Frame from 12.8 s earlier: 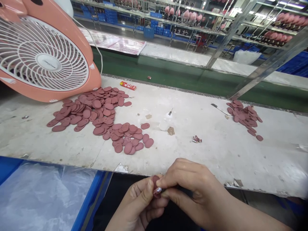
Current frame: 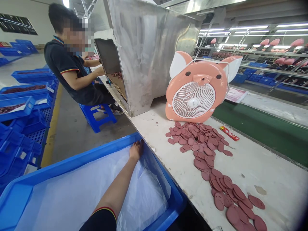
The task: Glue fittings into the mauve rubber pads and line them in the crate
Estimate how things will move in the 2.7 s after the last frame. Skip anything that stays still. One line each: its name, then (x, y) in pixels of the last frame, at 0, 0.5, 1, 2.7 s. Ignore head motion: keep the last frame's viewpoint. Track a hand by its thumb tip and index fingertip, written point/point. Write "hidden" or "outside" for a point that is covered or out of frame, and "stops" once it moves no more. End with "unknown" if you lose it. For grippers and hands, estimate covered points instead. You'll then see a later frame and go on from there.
left hand: (145, 147)/(144, 144) (144, 146)/(142, 143) (164, 163)/(165, 155) outside

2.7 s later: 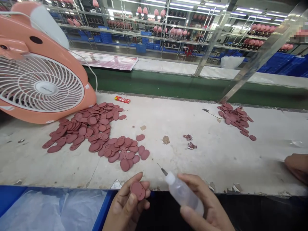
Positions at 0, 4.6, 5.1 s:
clear plastic glue bottle: (184, 194) (165, 146) (152, 150)
right hand: (182, 203)/(179, 177) (166, 157)/(169, 138) (191, 141)/(197, 148)

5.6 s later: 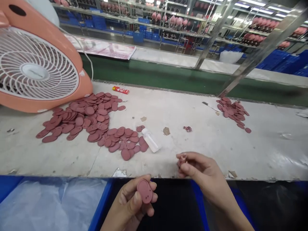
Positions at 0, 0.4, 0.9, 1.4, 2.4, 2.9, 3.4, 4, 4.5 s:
mauve oval rubber pad: (145, 191) (145, 204) (147, 205) (148, 205) (150, 208) (149, 203) (148, 203) (146, 197) (145, 196)
small painted figurine fitting: (182, 160) (156, 194) (152, 200) (151, 204) (152, 216) (151, 211) (150, 211) (148, 193) (146, 192)
left hand: (144, 191)/(149, 179) (142, 204)/(151, 190) (145, 204)/(155, 197) (146, 202)/(156, 200) (149, 205)/(158, 203) (150, 198)/(157, 200) (148, 198)/(157, 200) (142, 189)/(149, 190) (141, 189)/(145, 193)
right hand: (181, 162)/(177, 158) (161, 203)/(155, 193) (156, 206)/(146, 200) (156, 209)/(143, 206) (160, 210)/(149, 217) (158, 210)/(151, 208) (157, 207)/(148, 210) (161, 200)/(151, 186) (152, 197)/(144, 191)

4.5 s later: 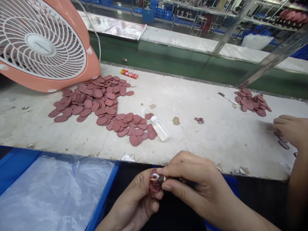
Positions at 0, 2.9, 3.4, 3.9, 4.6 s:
left hand: (150, 174)/(155, 178) (59, 148)/(56, 147) (54, 148)/(51, 148) (61, 145)/(48, 131) (98, 127)/(101, 123)

